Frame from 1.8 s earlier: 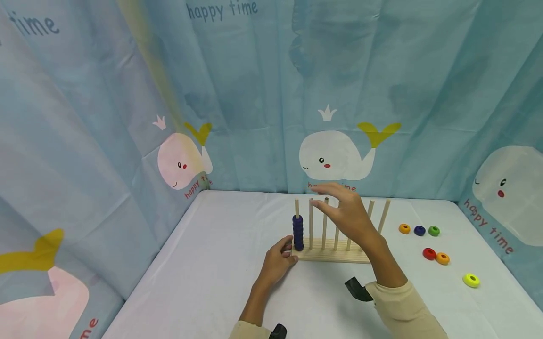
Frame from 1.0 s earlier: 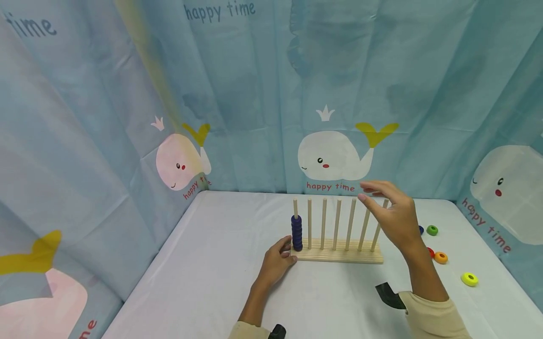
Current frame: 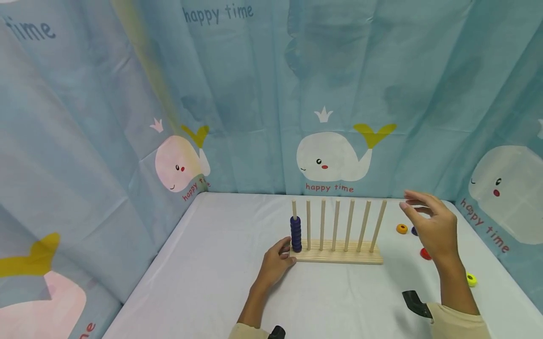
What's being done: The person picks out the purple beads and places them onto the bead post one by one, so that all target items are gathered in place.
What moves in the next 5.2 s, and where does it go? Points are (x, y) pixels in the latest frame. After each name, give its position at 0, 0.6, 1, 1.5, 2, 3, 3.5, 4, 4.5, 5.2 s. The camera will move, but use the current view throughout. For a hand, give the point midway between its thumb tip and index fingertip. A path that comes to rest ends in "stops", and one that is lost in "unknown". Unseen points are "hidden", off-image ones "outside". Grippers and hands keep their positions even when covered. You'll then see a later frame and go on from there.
purple bead: (415, 231) (415, 231) (415, 231) (415, 231) (416, 231) (411, 237) (409, 237) (409, 224) (406, 212) (405, 205)
right hand: (402, 199) (417, 205) (418, 213) (416, 221) (415, 226) (408, 235) (408, 236) (407, 222) (404, 212) (403, 204)

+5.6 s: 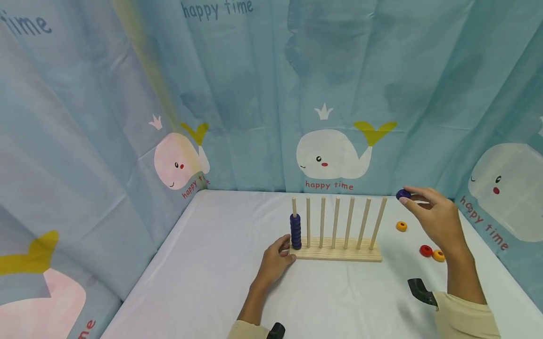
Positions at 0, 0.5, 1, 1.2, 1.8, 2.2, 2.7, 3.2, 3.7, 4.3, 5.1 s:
purple bead: (403, 195) (394, 188) (378, 188) (372, 189) (355, 190) (345, 190) (336, 188) (324, 189) (311, 190) (299, 193) (294, 211)
right hand: (401, 196) (393, 190) (377, 190) (370, 191) (352, 193) (342, 193) (333, 192) (320, 192) (306, 192) (293, 194) (290, 199)

